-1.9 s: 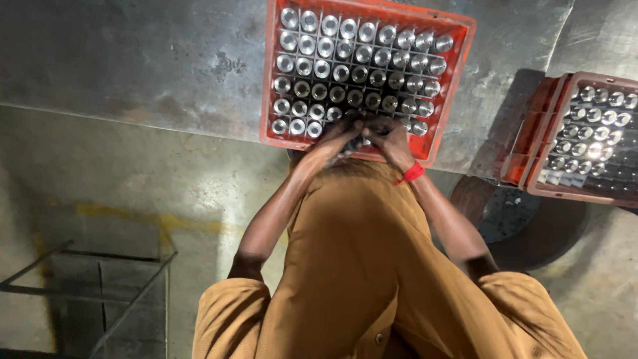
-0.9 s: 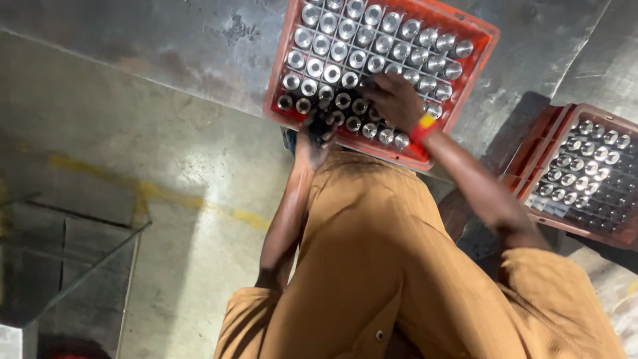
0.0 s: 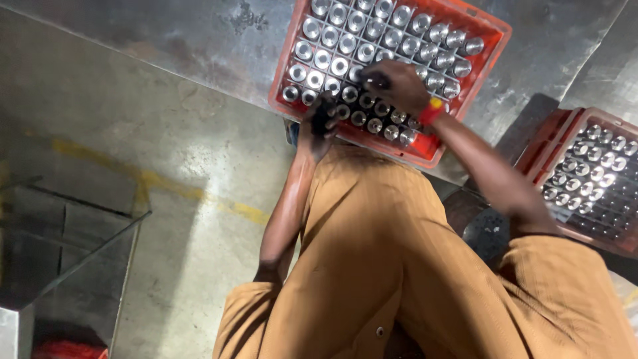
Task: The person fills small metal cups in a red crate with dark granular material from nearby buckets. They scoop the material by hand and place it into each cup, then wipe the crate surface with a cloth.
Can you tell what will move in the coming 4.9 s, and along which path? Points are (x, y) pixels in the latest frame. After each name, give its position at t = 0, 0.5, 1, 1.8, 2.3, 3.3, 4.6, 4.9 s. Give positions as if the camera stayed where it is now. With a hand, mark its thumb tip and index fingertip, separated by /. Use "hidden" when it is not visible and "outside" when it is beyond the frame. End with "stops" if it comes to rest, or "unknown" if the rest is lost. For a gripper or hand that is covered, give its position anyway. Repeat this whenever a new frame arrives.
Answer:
handful of small dark discs: (321, 119) (340, 126) (369, 138) (368, 133) (357, 132) (357, 105) (360, 106) (379, 96)
left hand: (318, 99)/(329, 93) (338, 107)/(342, 107) (379, 119)/(381, 125) (375, 123)/(377, 131) (355, 115)/(367, 115) (365, 87)/(368, 93) (366, 75)/(367, 91) (385, 92)/(387, 90)
right hand: (369, 91)/(370, 82) (372, 134)/(371, 128) (393, 134)/(396, 121) (391, 139)/(393, 120) (399, 123)/(396, 110) (411, 108)/(416, 101) (410, 81)/(411, 65) (386, 103)/(391, 88)

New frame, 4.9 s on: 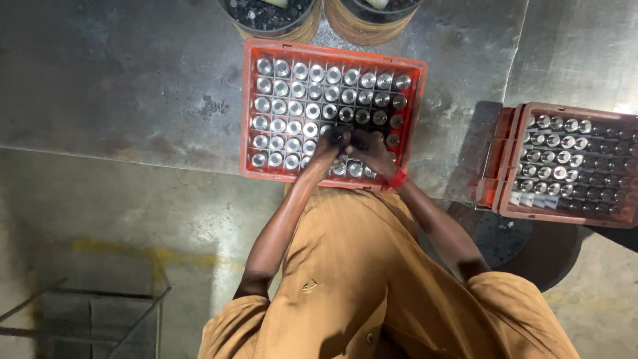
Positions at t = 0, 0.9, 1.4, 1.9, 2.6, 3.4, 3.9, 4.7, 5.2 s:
handful of small dark discs: (340, 140) (340, 139) (323, 149) (328, 141) (330, 148) (335, 151) (349, 146) (350, 150) (326, 140)
left hand: (344, 135)/(346, 132) (344, 129)/(348, 139) (317, 125)/(324, 132) (333, 126)/(336, 129) (329, 124)/(337, 129) (333, 128)/(341, 134) (351, 136)/(355, 132) (355, 140)/(357, 135) (331, 136)/(332, 133)
right hand: (347, 144)/(348, 130) (349, 132)/(349, 128) (373, 83)/(373, 73) (358, 101)/(361, 84) (378, 79)/(376, 71) (381, 100)/(378, 95) (371, 137)/(370, 128) (362, 151)/(364, 138) (377, 145)/(372, 137)

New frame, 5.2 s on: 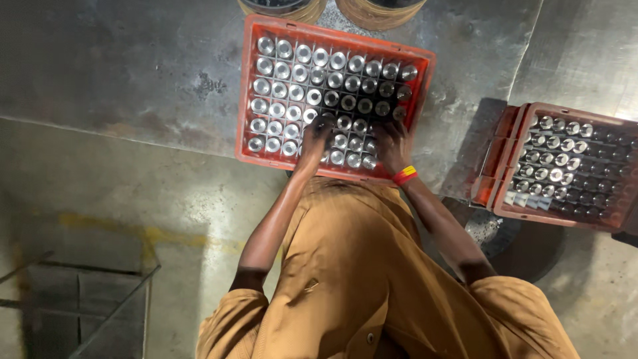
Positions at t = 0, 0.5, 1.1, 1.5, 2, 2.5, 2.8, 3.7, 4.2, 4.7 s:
handful of small dark discs: hidden hidden hidden outside (351, 122) (334, 153) (337, 152) (353, 173) (338, 165) (350, 158)
left hand: (331, 124)/(332, 121) outside outside outside (351, 97)/(362, 106) (329, 143)/(338, 144) (338, 141)/(342, 140) (360, 160)/(368, 161) (341, 147)/(346, 147) (360, 144)/(359, 150)
right hand: (378, 136)/(373, 128) (406, 130)/(414, 118) (400, 134)/(413, 120) (399, 132)/(410, 119) (390, 136)/(390, 124) (383, 151)/(385, 140) (376, 152)/(373, 145) (374, 162)/(375, 154) (365, 166)/(367, 161) (393, 158)/(391, 148)

